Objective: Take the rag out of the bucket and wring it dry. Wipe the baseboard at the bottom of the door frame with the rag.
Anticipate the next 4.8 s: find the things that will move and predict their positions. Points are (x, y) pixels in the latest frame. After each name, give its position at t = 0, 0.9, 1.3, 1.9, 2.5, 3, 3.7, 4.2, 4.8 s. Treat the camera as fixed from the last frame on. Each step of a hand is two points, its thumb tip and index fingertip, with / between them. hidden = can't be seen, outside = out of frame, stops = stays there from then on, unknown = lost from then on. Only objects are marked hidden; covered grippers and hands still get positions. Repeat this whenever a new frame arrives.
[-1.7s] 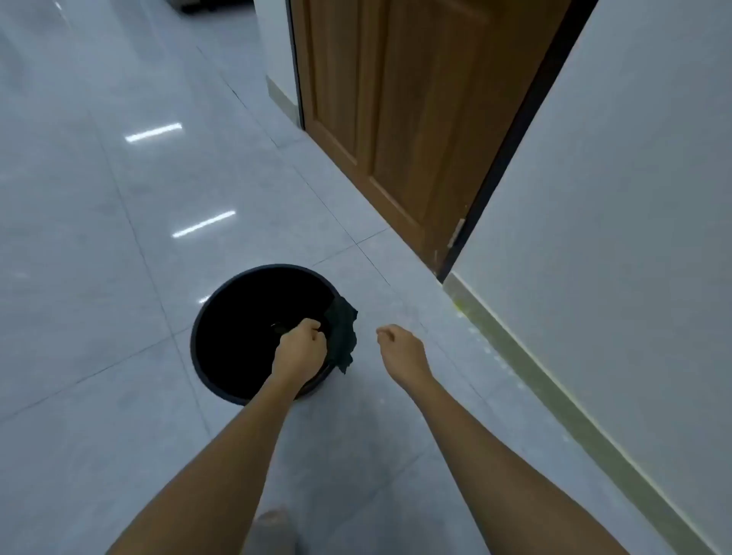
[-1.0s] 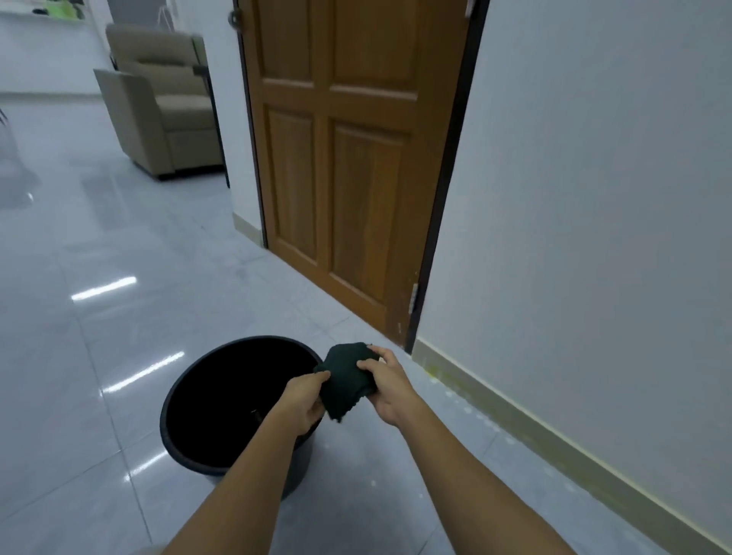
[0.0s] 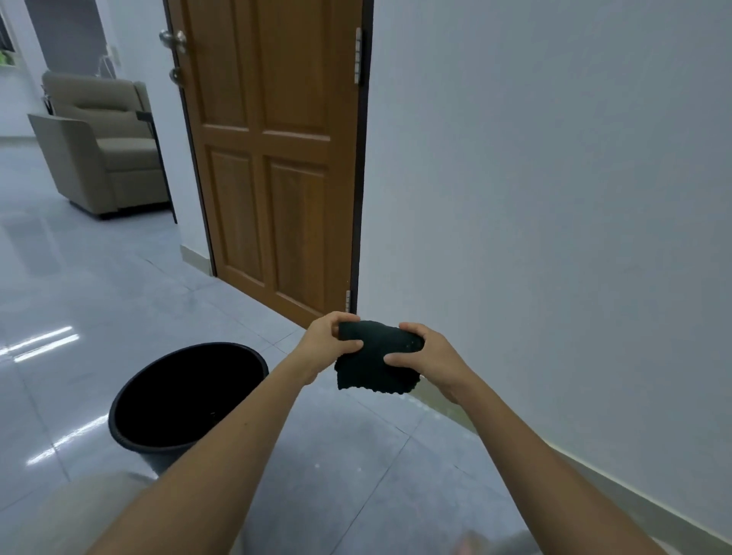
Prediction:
dark green rag: (376, 357) (381, 370) (339, 335) (367, 360) (377, 380) (373, 380) (377, 384) (366, 376) (352, 367)
left hand: (360, 342)/(360, 320) (343, 356)/(336, 351) (344, 398)/(328, 394) stops
right hand: (384, 356)/(395, 328) (377, 358)/(377, 362) (353, 330)/(345, 329) (378, 360)/(377, 362) (382, 386)/(381, 375) (377, 386)/(379, 378) (385, 391)/(379, 374) (373, 384)/(368, 366) (360, 374)/(353, 359)

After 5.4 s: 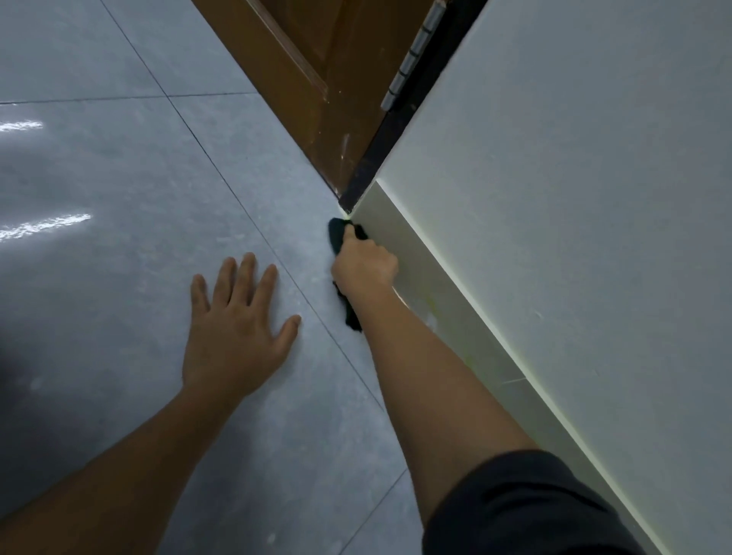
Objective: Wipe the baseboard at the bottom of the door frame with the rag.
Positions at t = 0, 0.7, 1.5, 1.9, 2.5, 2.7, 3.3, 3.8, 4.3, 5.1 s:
dark green rag: (341, 237) (406, 314) (414, 287) (455, 351) (475, 409) (421, 353) (489, 422) (475, 382) (481, 385) (521, 480)
left hand: (294, 317)/(266, 268) (363, 368)/(340, 317) (362, 366)/(340, 315) (364, 364)/(342, 310) (366, 358)/(342, 304) (357, 365)/(340, 315) (434, 444)/(415, 382) stops
right hand: (353, 258)/(353, 218) (427, 341)/(423, 288) (442, 320)/(425, 286) (477, 386)/(467, 334) (486, 439)/(488, 384) (434, 383)/(437, 335) (502, 472)/(506, 410) (498, 423)/(493, 370) (508, 412)/(504, 357) (546, 510)/(537, 447)

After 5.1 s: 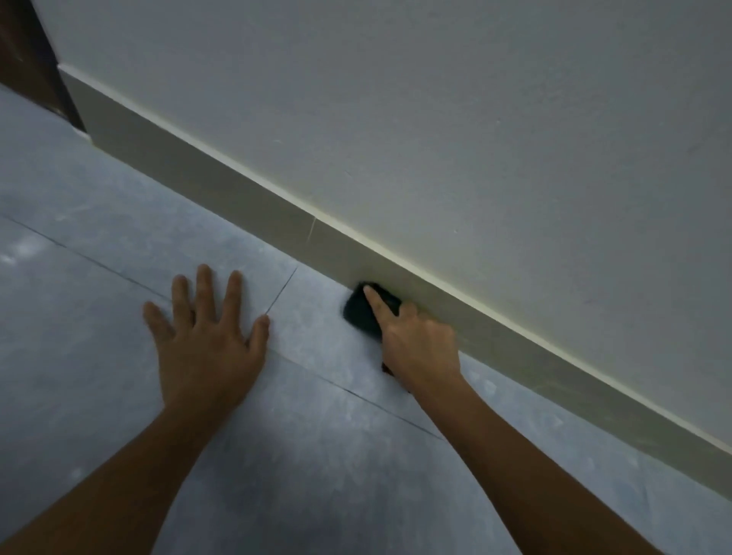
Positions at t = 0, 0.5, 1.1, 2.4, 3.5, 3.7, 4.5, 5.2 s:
dark green rag: (366, 310) (382, 315) (385, 303) (407, 340) (410, 333) (427, 314) (411, 324) (517, 387)
left hand: (260, 315)/(228, 269) (332, 336)/(296, 286) (330, 336)/(295, 285) (362, 351)/(347, 303) (381, 362)/(357, 314) stops
right hand: (395, 324)/(370, 276) (412, 326)/(390, 276) (418, 321)/(398, 269) (428, 357)/(417, 312) (416, 344)/(424, 325) (433, 339)/(444, 324) (440, 334)/(420, 326) (524, 398)/(525, 384)

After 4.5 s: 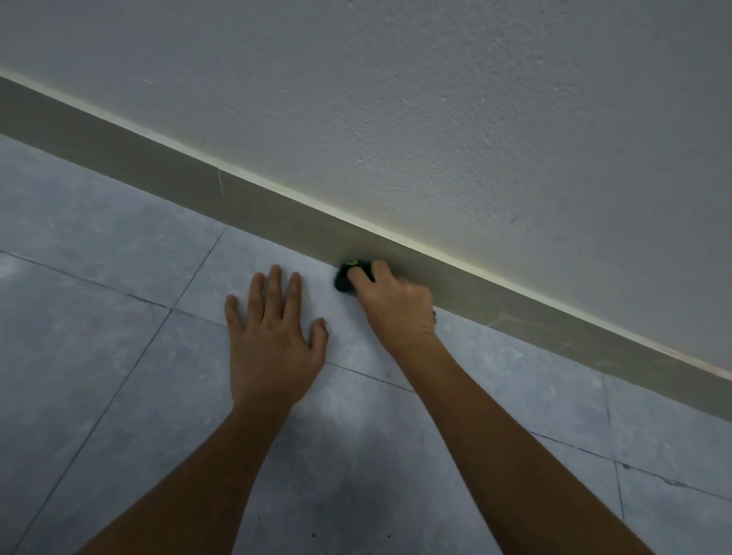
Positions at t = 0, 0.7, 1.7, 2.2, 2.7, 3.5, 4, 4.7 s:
dark green rag: (349, 275) (471, 326) (470, 330) (528, 350) (556, 356) (510, 343) (499, 321) (474, 327)
left hand: (319, 318)/(290, 272) (316, 317)/(289, 271) (370, 332)/(343, 292) (442, 364)/(410, 310) (441, 368)/(406, 317) (444, 366)/(411, 313) (439, 367)/(410, 309) (375, 343)/(341, 286)
right hand: (378, 281)/(361, 276) (477, 336)/(479, 322) (474, 336)/(478, 326) (584, 357)/(584, 365) (616, 369)/(612, 370) (567, 352)/(571, 345) (541, 335)/(543, 323) (523, 340)/(527, 335)

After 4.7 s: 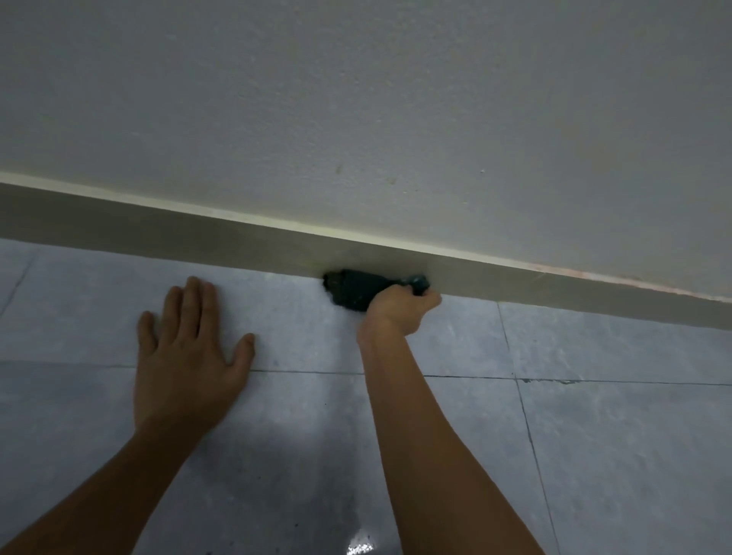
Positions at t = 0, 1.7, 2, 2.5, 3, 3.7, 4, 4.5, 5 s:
dark green rag: (364, 289) hidden (268, 270) (397, 282) (367, 289) (438, 292) (311, 287) (365, 291) (215, 276)
left hand: (250, 334)/(203, 282) (249, 329)/(203, 278) (249, 330)/(202, 280) (247, 331)/(203, 284) (249, 333)/(202, 284) (248, 335)/(204, 289) (250, 336)/(207, 288) (249, 335)/(208, 289) outside

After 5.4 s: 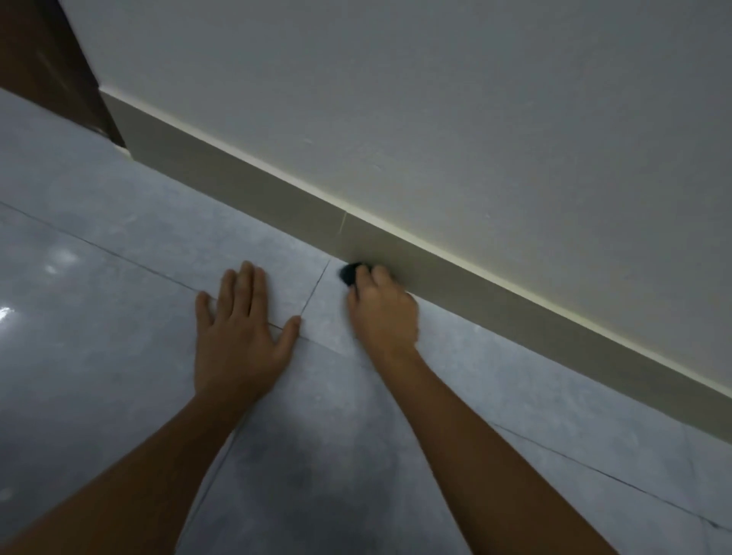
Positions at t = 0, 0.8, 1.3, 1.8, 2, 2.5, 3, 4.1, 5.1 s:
dark green rag: (352, 274) (261, 229) (296, 242) (264, 231) (269, 225) (140, 178) (175, 204) (195, 149) (209, 210)
left hand: (297, 314)/(256, 265) (180, 288)/(132, 243) (180, 283)/(115, 241) (151, 271)/(117, 247) (99, 254)/(36, 215) (104, 263)/(43, 222) (82, 267)/(21, 231) (105, 263)/(49, 227) (100, 261)/(41, 228)
right hand: (355, 303)/(363, 287) (276, 264)/(280, 247) (304, 268)/(310, 257) (278, 260)/(277, 243) (286, 256)/(281, 246) (156, 180)/(157, 178) (202, 212)/(196, 206) (140, 149)/(149, 148) (218, 223)/(212, 189)

